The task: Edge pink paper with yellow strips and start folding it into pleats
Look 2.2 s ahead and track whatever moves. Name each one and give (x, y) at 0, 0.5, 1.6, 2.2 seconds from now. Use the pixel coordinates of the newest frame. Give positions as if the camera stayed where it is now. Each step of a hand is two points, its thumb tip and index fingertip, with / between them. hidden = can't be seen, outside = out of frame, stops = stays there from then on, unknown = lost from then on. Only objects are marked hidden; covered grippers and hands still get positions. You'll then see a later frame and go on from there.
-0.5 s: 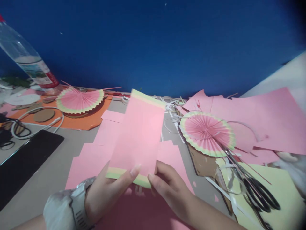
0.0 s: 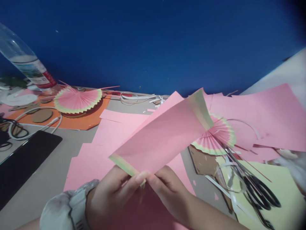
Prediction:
pink paper with yellow edges: (162, 137) (153, 140) (147, 146) (144, 149)
left hand: (145, 173)/(141, 198) (146, 171)/(136, 198) (145, 173)/(135, 201) (143, 175)/(132, 202)
right hand: (145, 173)/(139, 199) (159, 155)/(165, 173) (166, 148)/(167, 165) (180, 141)/(177, 156)

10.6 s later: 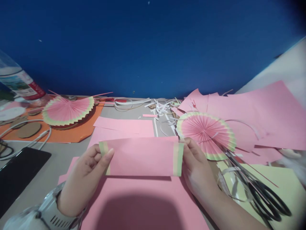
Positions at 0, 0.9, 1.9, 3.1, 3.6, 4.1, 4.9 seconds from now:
pink paper with yellow edges: (142, 157) (141, 164) (141, 163) (145, 162) (146, 161) (147, 159) (146, 158)
left hand: (111, 152)/(105, 163) (115, 153)/(109, 167) (113, 151)/(106, 168) (125, 162)/(114, 175) (128, 172)/(118, 189) (127, 169)/(120, 178) (125, 180)/(123, 189)
right hand: (183, 141)/(181, 152) (172, 147)/(175, 158) (171, 147)/(173, 156) (175, 148)/(177, 154) (175, 145)/(177, 154) (176, 145)/(178, 152) (183, 147)/(182, 151)

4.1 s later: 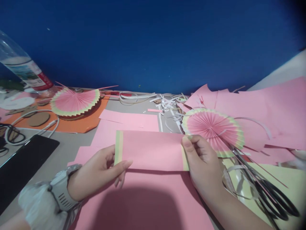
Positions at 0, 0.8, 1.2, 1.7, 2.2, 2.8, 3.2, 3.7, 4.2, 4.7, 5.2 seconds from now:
pink paper with yellow edges: (152, 151) (151, 150) (145, 156) (143, 156) (151, 149) (155, 142) (157, 140) (156, 142) (153, 149) stops
left hand: (132, 160)/(125, 167) (131, 169)/(128, 177) (135, 171)/(125, 199) (139, 171)/(131, 194) (136, 165)/(127, 191) (124, 149)/(121, 167) (114, 141)/(117, 154) (112, 140)/(114, 134) (128, 154)/(127, 173) (126, 151)/(119, 165) (129, 152)/(121, 163)
right hand: (183, 139)/(184, 146) (189, 141)/(188, 146) (184, 144)/(182, 149) (184, 145)/(182, 150) (187, 142)/(186, 147) (192, 137)/(191, 145) (193, 135)/(191, 143) (189, 137)/(190, 143) (188, 140)/(187, 146) (186, 140)/(186, 145) (183, 138)/(183, 144)

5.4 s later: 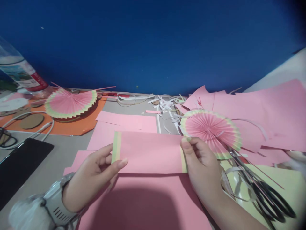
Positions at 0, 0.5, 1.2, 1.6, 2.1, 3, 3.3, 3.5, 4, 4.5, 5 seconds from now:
pink paper with yellow edges: (149, 153) (142, 156) (143, 155) (143, 155) (143, 155) (140, 156) (140, 160) (136, 159) (128, 160) (151, 208) (159, 179)
left hand: (126, 158)/(120, 165) (113, 146)/(110, 158) (118, 149)/(107, 162) (118, 149)/(109, 161) (117, 150)/(108, 161) (112, 144)/(114, 146) (108, 145)/(106, 151) (107, 154)/(100, 155) (107, 136)/(103, 129) (135, 163)/(137, 149) (159, 145)/(167, 143)
right hand: (182, 141)/(182, 147) (179, 145)/(169, 144) (173, 145)/(175, 156) (175, 145)/(181, 158) (174, 146)/(179, 158) (176, 153)/(170, 149) (182, 160)/(174, 156) (179, 160)/(171, 165) (171, 181)/(161, 182) (149, 192)/(158, 197) (159, 165)/(159, 172)

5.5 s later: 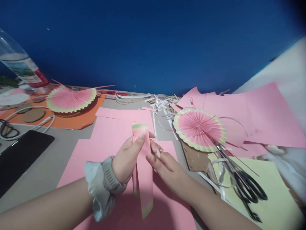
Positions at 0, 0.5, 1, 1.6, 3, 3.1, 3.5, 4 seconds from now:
pink paper with yellow edges: (143, 167) (146, 169) (147, 174) (149, 175) (156, 168) (156, 167) (160, 165) (157, 164)
left hand: (145, 131)/(154, 138) (145, 133)/(160, 141) (152, 135)/(164, 143) (151, 136)/(176, 149) (151, 147)/(148, 163) (152, 148)/(149, 163) (154, 151)/(147, 166) (154, 150)/(141, 163)
right hand: (147, 155)/(144, 165) (146, 155)/(149, 169) (152, 154)/(153, 174) (151, 158)/(157, 173) (158, 150)/(162, 163) (161, 148)/(167, 162) (162, 146)/(171, 161) (162, 144)/(171, 159)

